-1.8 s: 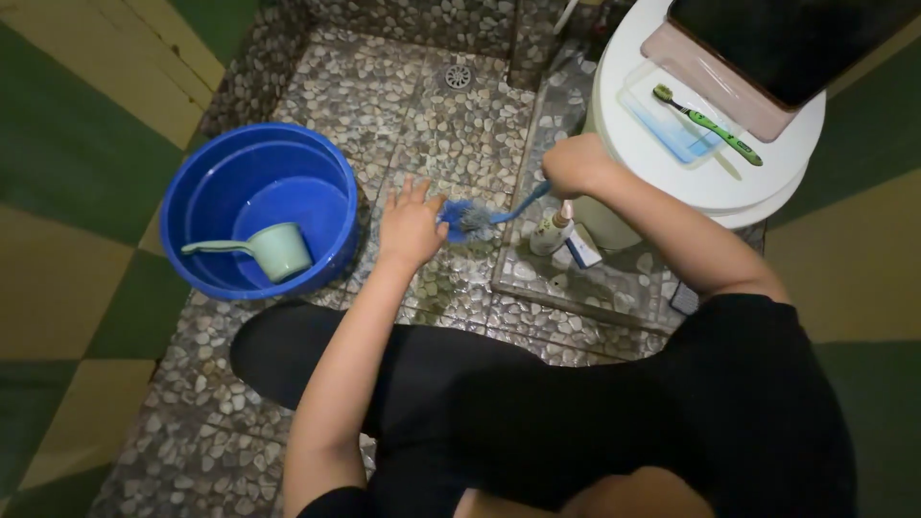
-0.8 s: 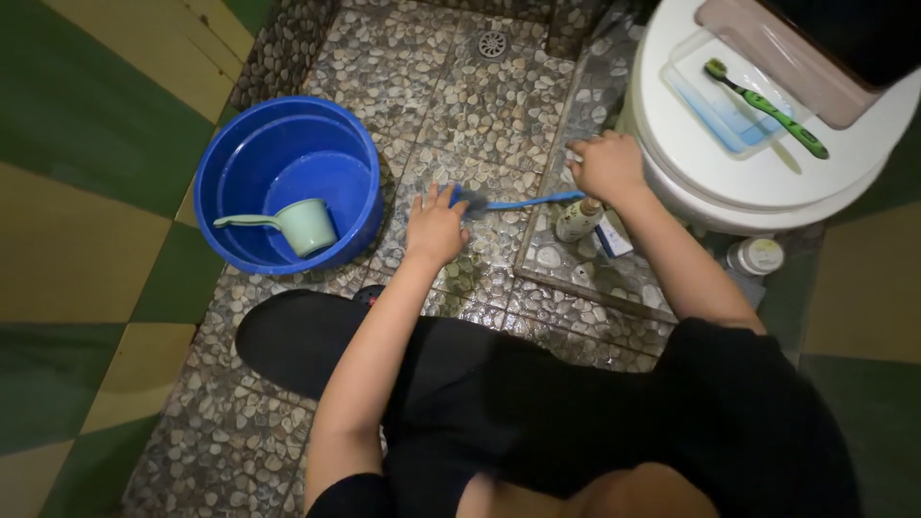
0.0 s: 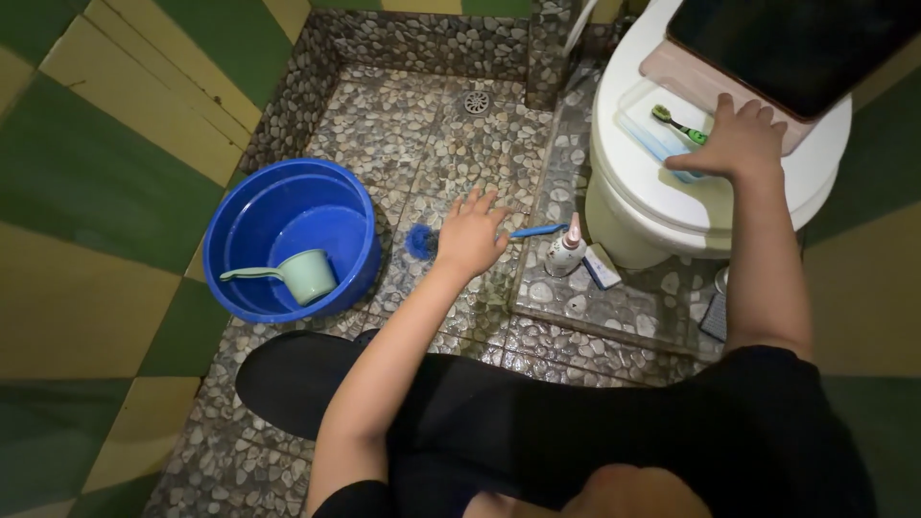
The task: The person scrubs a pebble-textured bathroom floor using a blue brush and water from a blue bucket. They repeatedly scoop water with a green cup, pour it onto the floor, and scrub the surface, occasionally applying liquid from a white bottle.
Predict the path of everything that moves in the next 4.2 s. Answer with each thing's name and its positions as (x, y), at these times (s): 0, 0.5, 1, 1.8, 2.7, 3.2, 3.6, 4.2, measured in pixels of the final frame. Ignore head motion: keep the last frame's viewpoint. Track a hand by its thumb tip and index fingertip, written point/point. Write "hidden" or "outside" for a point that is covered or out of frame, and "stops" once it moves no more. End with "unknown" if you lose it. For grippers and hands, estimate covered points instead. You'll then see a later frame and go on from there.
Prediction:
clear plastic container: (662, 128) (457, 156) (148, 383) outside outside outside outside outside
green toothbrush: (696, 135) (493, 153) (157, 377) outside outside outside outside outside
left hand: (505, 235)/(508, 210) (414, 198)/(401, 196) (127, 431)/(143, 404) outside outside outside outside outside
right hand: (672, 170)/(725, 96) (522, 191)/(491, 102) (232, 369)/(192, 332) outside (56, 502)/(51, 495) outside outside outside

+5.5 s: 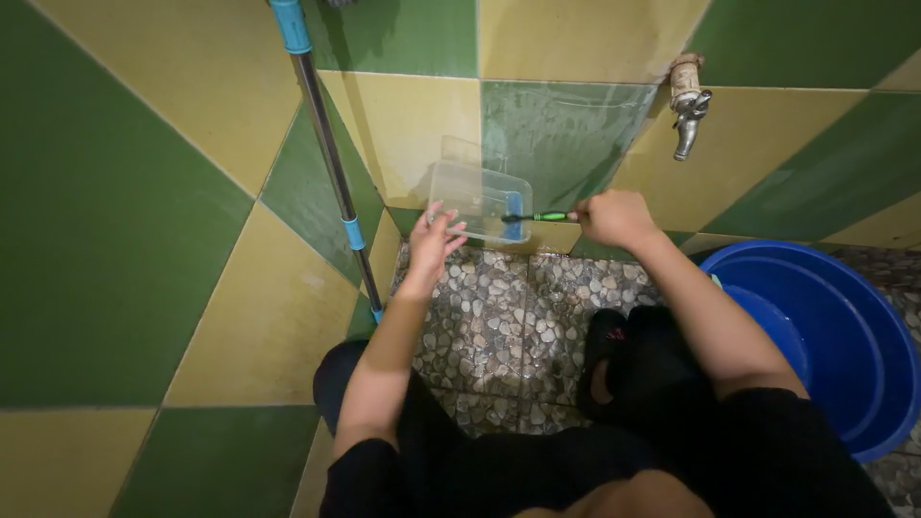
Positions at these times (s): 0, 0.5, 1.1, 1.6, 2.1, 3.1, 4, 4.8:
clear plastic container: (481, 204) (476, 204) (466, 211) (469, 209) (468, 213) (468, 215) (456, 209) (470, 210)
green toothbrush: (553, 216) (559, 173) (595, 123) (664, 127) (555, 137) (570, 150) (643, 155) (543, 207)
left hand: (446, 214)/(440, 204) (443, 216)/(436, 207) (434, 225)/(427, 216) (436, 223)/(429, 214) (435, 226)/(429, 218) (435, 229)/(429, 220) (424, 225)/(418, 217) (439, 225)/(429, 213)
right hand: (577, 218)/(576, 216) (582, 184)/(584, 181) (629, 138)/(623, 129) (696, 144)/(694, 140) (580, 149)/(575, 145) (597, 165)/(591, 160) (664, 168)/(664, 167) (566, 210)/(573, 204)

